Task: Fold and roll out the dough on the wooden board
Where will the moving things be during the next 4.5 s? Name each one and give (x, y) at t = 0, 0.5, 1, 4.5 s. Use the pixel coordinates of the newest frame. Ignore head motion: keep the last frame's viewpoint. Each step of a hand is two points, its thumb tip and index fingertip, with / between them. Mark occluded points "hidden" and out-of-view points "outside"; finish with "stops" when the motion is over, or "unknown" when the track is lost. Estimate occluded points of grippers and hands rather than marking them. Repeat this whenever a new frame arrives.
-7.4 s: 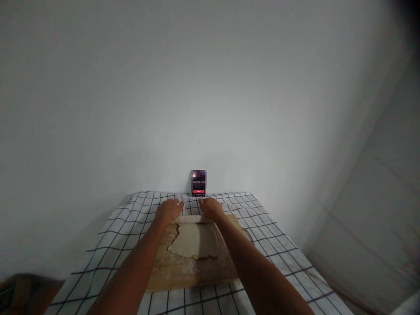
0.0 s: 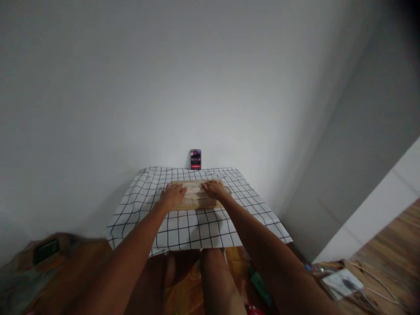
right hand: (204, 185)/(204, 187) (211, 191)/(212, 192) (209, 186)/(210, 187) unknown

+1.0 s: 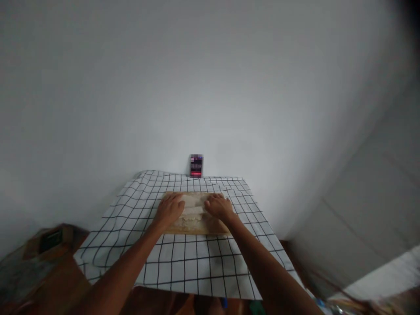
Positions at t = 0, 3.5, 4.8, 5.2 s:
wooden rolling pin: (194, 210) (195, 206) (192, 201) (192, 198)
left hand: (179, 202)/(183, 196) (184, 195)/(182, 195) (182, 191)/(181, 194) (182, 185)/(180, 188)

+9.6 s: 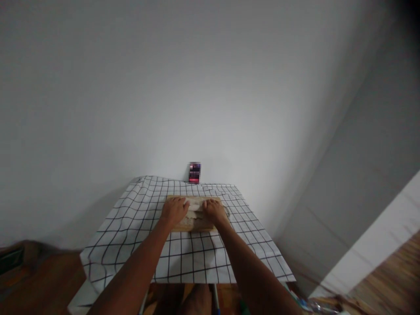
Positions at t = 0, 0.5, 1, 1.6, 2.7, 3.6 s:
wooden rolling pin: (194, 208) (194, 202) (195, 199) (195, 198) (196, 207) (185, 213)
left hand: (188, 202)/(186, 202) (192, 189)/(188, 191) unknown

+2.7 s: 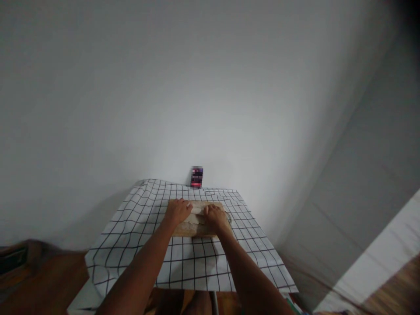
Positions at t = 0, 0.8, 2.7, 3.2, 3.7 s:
wooden rolling pin: (198, 211) (187, 217) (198, 217) (231, 209) (224, 207)
left hand: (190, 205)/(187, 206) (179, 205)/(182, 204) (194, 213)/(193, 205) (199, 208)/(195, 207) (189, 186)/(189, 186)
right hand: (204, 211)/(206, 211) (191, 220)/(195, 221) (215, 221)/(213, 218) (237, 220)/(236, 222) (234, 218)/(232, 214)

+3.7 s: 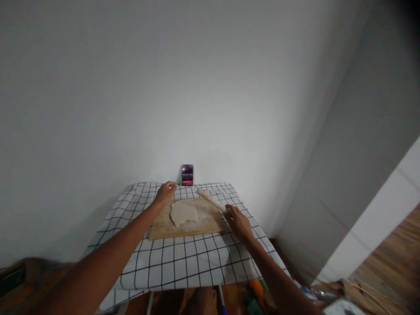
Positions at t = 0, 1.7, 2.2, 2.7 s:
wooden rolling pin: (215, 203) (190, 216) (189, 207) (190, 208)
left hand: (177, 186)/(178, 186) (177, 209)/(182, 202) (178, 199)/(178, 198) (179, 199)/(178, 199)
right hand: (225, 213)/(224, 209) (202, 210)/(201, 210) (197, 193)/(198, 198) unknown

